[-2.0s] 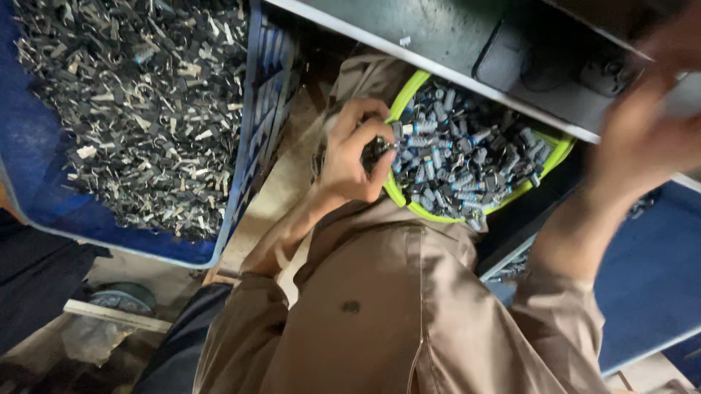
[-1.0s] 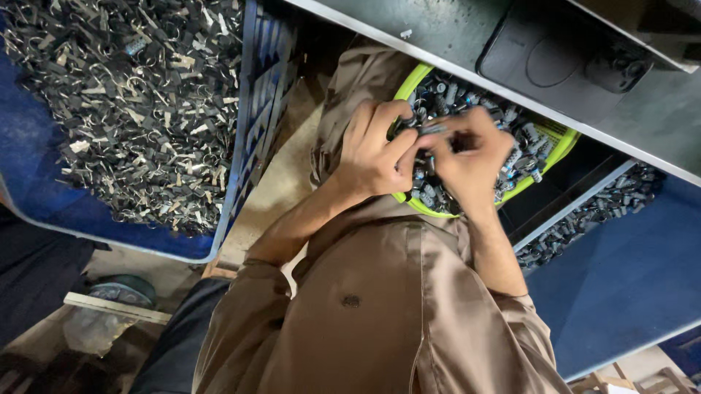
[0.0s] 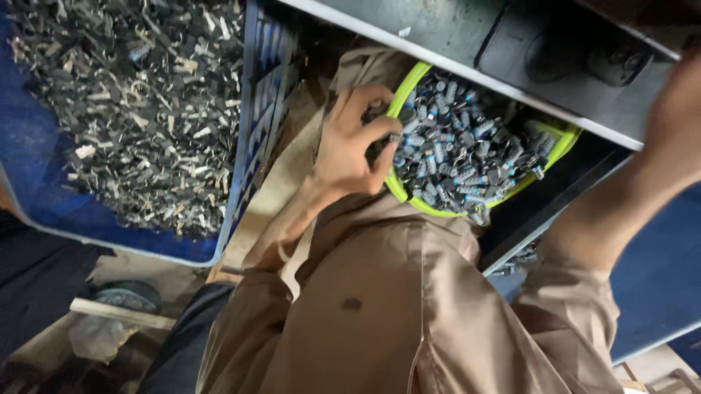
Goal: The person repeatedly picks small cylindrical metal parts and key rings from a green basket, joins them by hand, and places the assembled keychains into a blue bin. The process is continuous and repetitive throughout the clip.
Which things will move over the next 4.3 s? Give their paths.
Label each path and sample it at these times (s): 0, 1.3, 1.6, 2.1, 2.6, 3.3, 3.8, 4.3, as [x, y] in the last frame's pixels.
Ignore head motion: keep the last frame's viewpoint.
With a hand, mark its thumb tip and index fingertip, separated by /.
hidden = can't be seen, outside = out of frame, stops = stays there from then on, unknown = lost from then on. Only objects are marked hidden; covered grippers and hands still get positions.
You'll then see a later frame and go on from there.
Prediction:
grey cylindrical part with blue band: hidden [424, 138] [505, 150] hidden hidden hidden hidden hidden
grey cylindrical part with blue band: hidden hidden hidden [403, 161] [403, 168] [416, 149] [618, 89] hidden
bunch of black caps with key rings: [378, 144] [394, 144] [352, 137] [366, 154] [369, 138] [389, 149] [363, 145] [373, 150]
left hand: [391, 146]/[394, 132] [400, 153]/[397, 148] [361, 155]/[370, 135] [394, 165]/[390, 148] [397, 159]/[392, 150] [402, 153]/[403, 145] [388, 162]/[375, 147] [387, 167]/[386, 136]

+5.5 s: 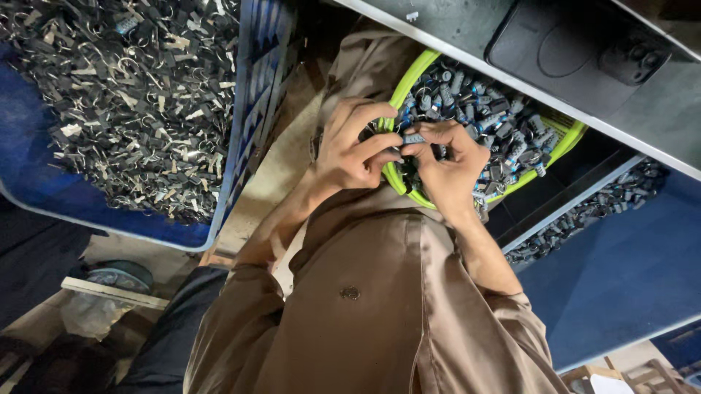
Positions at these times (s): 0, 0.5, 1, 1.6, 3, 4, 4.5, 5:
grey cylindrical part with blue band: hidden hidden hidden hidden [405, 138] [412, 159] [637, 104] hidden
grey cylindrical part with blue band: hidden hidden hidden hidden hidden hidden [418, 158] [434, 145]
bunch of black caps with key rings: [375, 136] [380, 118] [375, 122] [378, 141] [377, 135] [375, 168] [386, 150] [385, 148]
left hand: [393, 151]/[395, 139] [401, 147]/[408, 120] [399, 145]/[404, 125] [398, 144]/[398, 128] [387, 150]/[386, 102] [398, 164]/[396, 154] [410, 157]/[411, 143] [416, 154]/[412, 139]

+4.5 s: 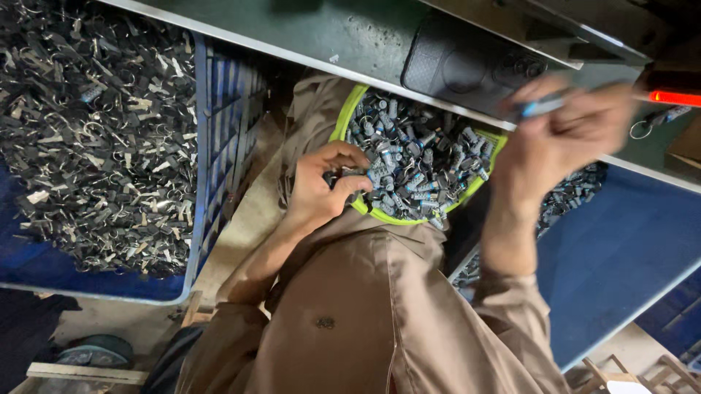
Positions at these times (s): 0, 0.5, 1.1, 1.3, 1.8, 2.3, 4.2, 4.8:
grey cylindrical part with blue band: [373, 178] [384, 164] [402, 166] [427, 157] hidden hidden hidden hidden
bunch of black caps with key rings: [343, 175] [340, 173] [337, 212] [336, 226] hidden hidden hidden hidden
left hand: [366, 179]/[365, 166] [370, 175]/[364, 161] [379, 186]/[384, 178] [349, 201]/[351, 194] [151, 164]/[147, 162] [369, 156]/[376, 143] [367, 179]/[374, 172] [384, 184]/[399, 170]

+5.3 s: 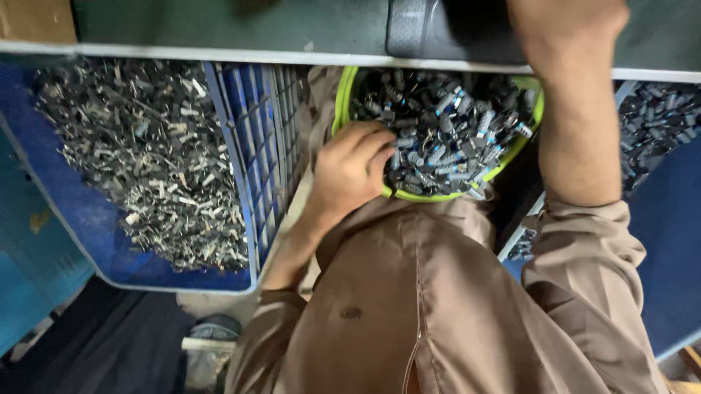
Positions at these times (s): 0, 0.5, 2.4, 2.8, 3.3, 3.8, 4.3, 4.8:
grey cylindrical part with blue band: hidden hidden hidden [432, 145] [474, 114] hidden hidden hidden
bunch of black caps with key rings: hidden hidden hidden [374, 157] [395, 134] [376, 147] [375, 146] [385, 141]
left hand: [391, 153]/[390, 140] [428, 129]/[429, 118] [371, 156]/[361, 172] [394, 152]/[380, 143] [410, 130]/[409, 120] [405, 150]/[395, 142] [394, 151]/[385, 138] [410, 136]/[405, 127]

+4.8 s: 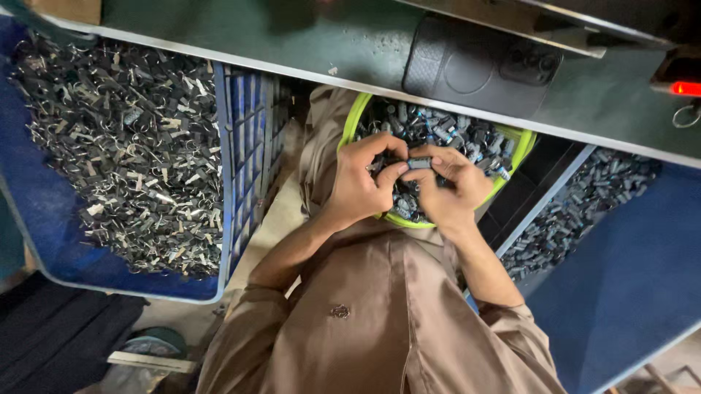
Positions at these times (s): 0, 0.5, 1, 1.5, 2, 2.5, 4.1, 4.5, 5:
grey cylindrical part with blue band: hidden hidden hidden [423, 169] [478, 135] hidden hidden hidden hidden
bunch of black caps with key rings: [382, 165] [362, 167] [356, 177] [374, 169] [371, 161] [356, 176] [361, 180] [355, 183] [366, 172]
left hand: [405, 164]/[402, 155] [401, 176]/[380, 169] [394, 176]/[369, 178] [403, 175]/[394, 166] [395, 157]/[394, 150] [384, 188]/[381, 186] [404, 197]/[390, 186] [397, 186]/[380, 175] [393, 170]/[386, 160]
right hand: [422, 161]/[444, 167] outside [583, 37]/[575, 33] [428, 164]/[431, 154] [475, 125]/[508, 125] outside unknown

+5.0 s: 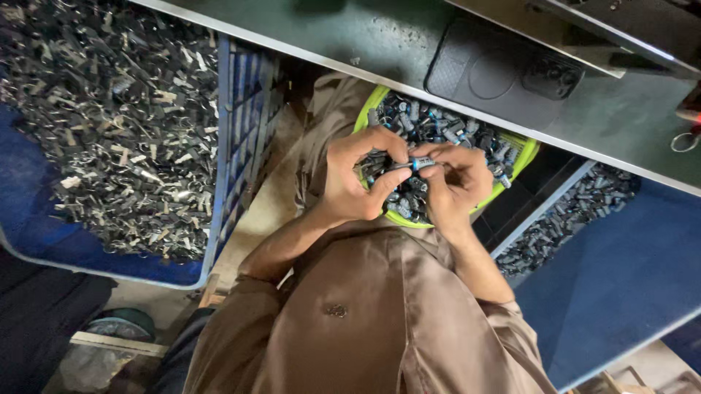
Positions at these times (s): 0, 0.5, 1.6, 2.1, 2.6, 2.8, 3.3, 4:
grey cylindrical part with blue band: hidden hidden hidden [419, 166] [626, 37] hidden hidden hidden
bunch of black caps with key rings: [373, 167] [376, 173] [380, 186] [383, 169] hidden hidden hidden hidden
left hand: [401, 168]/[395, 157] [404, 170]/[393, 163] [400, 195]/[396, 171] [404, 176]/[394, 134] [394, 198]/[402, 148] [388, 205]/[390, 159] [399, 187]/[378, 168] [405, 167]/[412, 157]
right hand: [432, 160]/[445, 158] [423, 156]/[453, 150] [418, 151]/[409, 144] [415, 164]/[436, 156] [625, 13]/[633, 36] outside unknown

